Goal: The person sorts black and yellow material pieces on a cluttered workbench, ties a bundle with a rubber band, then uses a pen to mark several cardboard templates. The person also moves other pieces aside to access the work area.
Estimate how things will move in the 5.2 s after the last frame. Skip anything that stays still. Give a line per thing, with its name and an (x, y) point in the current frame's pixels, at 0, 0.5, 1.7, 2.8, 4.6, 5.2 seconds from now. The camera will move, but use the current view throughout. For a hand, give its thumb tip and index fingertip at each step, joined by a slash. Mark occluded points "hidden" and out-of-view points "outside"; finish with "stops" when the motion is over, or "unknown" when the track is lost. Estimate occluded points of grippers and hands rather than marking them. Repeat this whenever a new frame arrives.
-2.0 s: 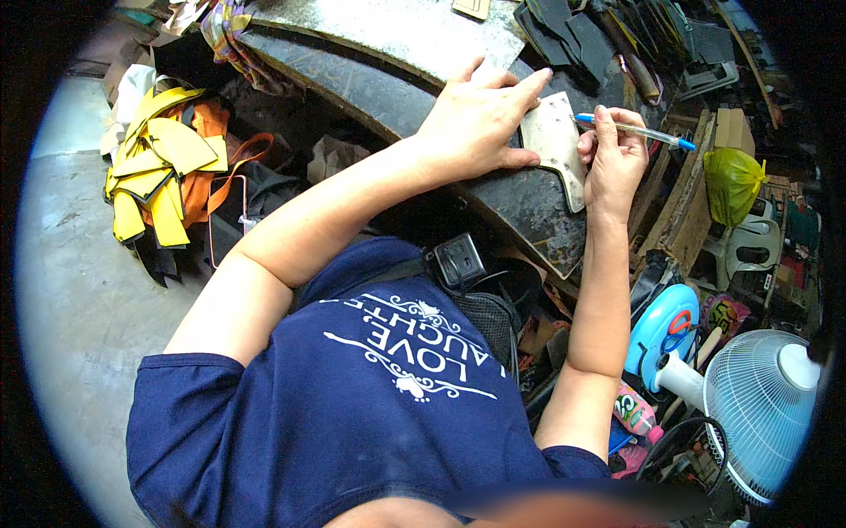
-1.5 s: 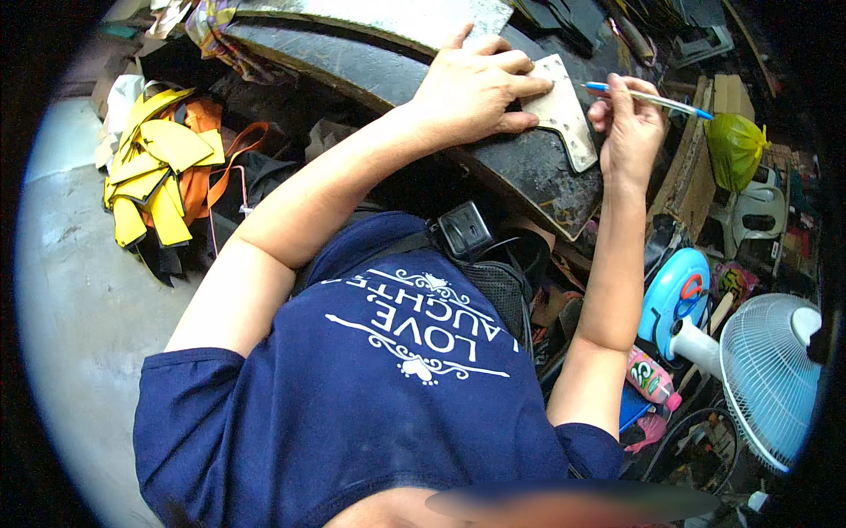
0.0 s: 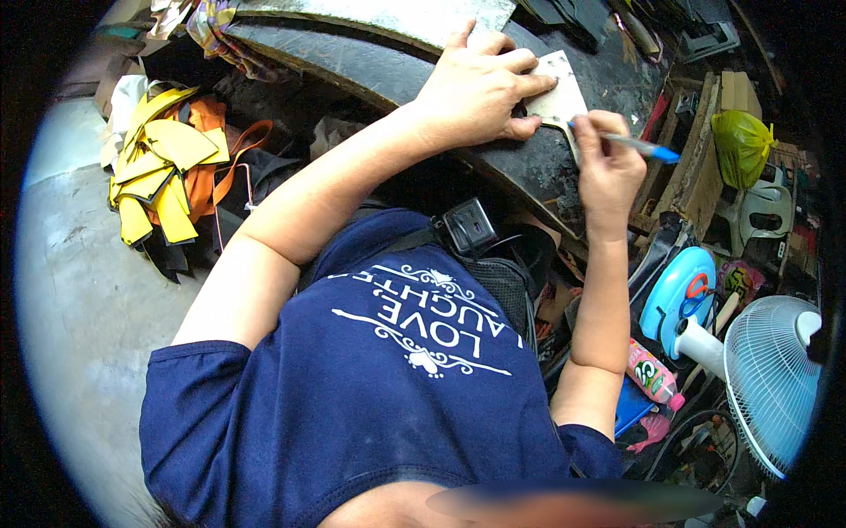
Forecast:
clear ballpoint pen with blue ends: (627, 141) (631, 120) (673, 144) (679, 173) (611, 148) (585, 140)
cream L-shaped cardboard template with holes: (562, 100) (558, 97) (625, 89) (645, 98) (570, 123) (566, 113)
black L-shaped material piece: hidden hidden (521, 66) outside stops
black L-shaped material piece: hidden hidden outside (571, 12) (544, 82) hidden
left hand: (531, 119)/(549, 81) (531, 119)/(551, 80) (496, 35)/outside outside (534, 130)/(552, 49) (539, 143)/(546, 90)
right hand: (576, 117)/(583, 120) (587, 100)/(586, 98) (632, 126)/(634, 116) (650, 143)/(653, 124) (600, 159)/(608, 129) (590, 158)/(601, 121)

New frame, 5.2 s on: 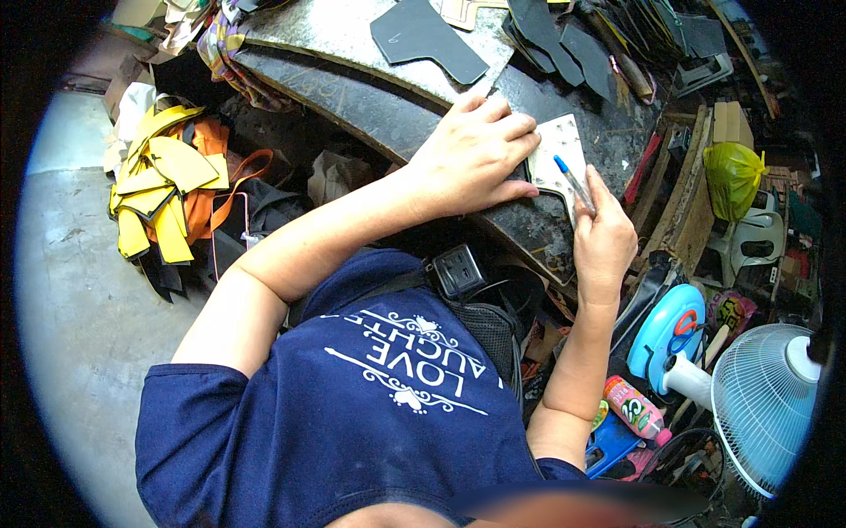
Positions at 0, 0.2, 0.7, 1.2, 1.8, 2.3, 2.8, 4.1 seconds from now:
clear ballpoint pen with blue ends: (575, 186) (575, 185) (596, 180) (665, 249) (636, 208) (637, 138) (628, 135) (598, 134)
left hand: (530, 191)/(538, 138) (529, 192)/(543, 148) (530, 190)/(543, 152) (532, 188)/(552, 161) (535, 189)/(552, 163) (537, 188)/(552, 161) (538, 187)/(552, 161) (534, 179)/(542, 90)
right hand: (580, 204)/(592, 167) (580, 201)/(591, 165) (587, 192)/(595, 170) (637, 216)/(636, 211) (601, 199)/(611, 205) (593, 119)/(600, 122) (585, 116)/(591, 123) (551, 128)/(555, 130)

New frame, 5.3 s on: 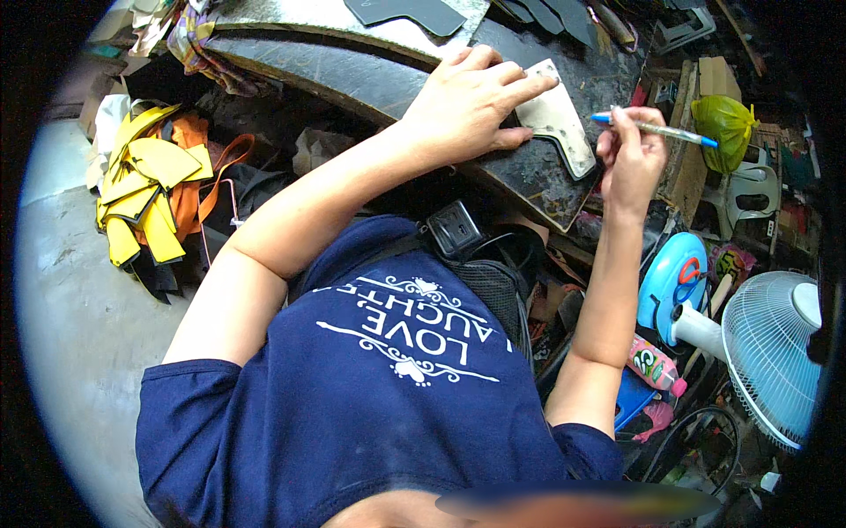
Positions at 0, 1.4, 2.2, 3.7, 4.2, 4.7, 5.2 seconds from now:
clear ballpoint pen with blue ends: (654, 129) (624, 149) (632, 168) (626, 153) (632, 148) (654, 172) (700, 203)
cream L-shaped cardboard template with holes: (555, 115) (547, 106) (552, 112) (588, 108) (585, 105) (625, 110) (668, 124)
black L-shaped material piece: outside outside outside outside outside outside (545, 112)
left hand: (521, 131)/(553, 81) (516, 126)/(537, 97) (514, 125)/(548, 106) (523, 108)/(562, 47) outside outside (516, 67)/(525, 53)
right hand: (614, 105)/(621, 112) (566, 127)/(572, 128) (592, 147)/(598, 151) (596, 151)/(600, 148) (603, 147)/(604, 141) (630, 155)/(628, 153) (666, 172)/(674, 158)

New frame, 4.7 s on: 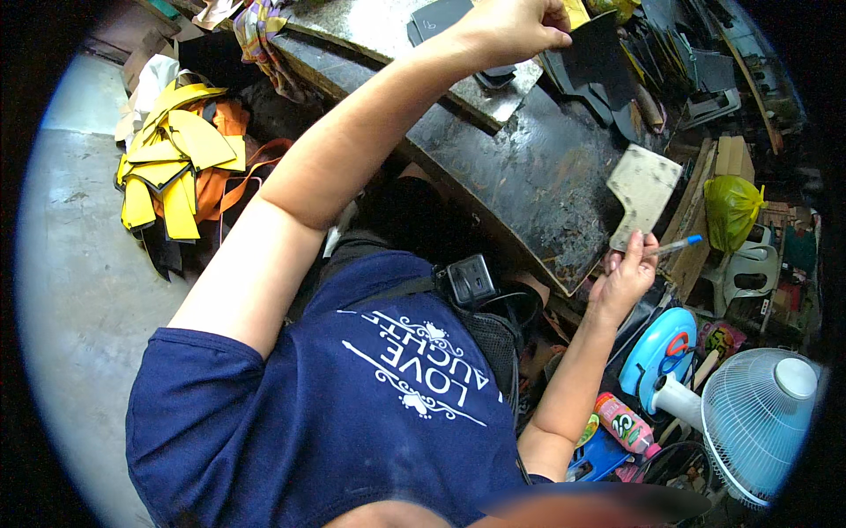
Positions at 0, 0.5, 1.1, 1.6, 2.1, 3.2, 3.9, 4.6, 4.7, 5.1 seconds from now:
clear ballpoint pen with blue ends: (660, 249) (697, 282) (577, 206) (575, 205) (643, 257) (615, 232) (632, 199) (609, 203) (634, 176) (619, 160)
cream L-shaped cardboard template with holes: (642, 189) (680, 207) (566, 176) (568, 176) (573, 184) (573, 178) (567, 179) (565, 165) (564, 178) (562, 177)
black L-shaped material piece: (598, 58) (571, 182) hidden hidden hidden hidden hidden hidden hidden hidden
left hand: (560, 41)/(554, 35) (555, 136)/(565, 124) (535, 186)/(550, 148) (535, 191)/(566, 176) (558, 203)/(560, 175) (560, 201)/(564, 172) (541, 191)/(579, 144) (539, 185)/(573, 113) stops
right hand: (640, 231)/(638, 229) (670, 251)/(680, 238) (579, 220)/(592, 192) (580, 224)/(590, 198) (618, 234)/(621, 236) (587, 205)/(592, 212) (598, 181)/(600, 184) (559, 184)/(563, 185) (585, 165)/(586, 169) (585, 146)/(587, 151)

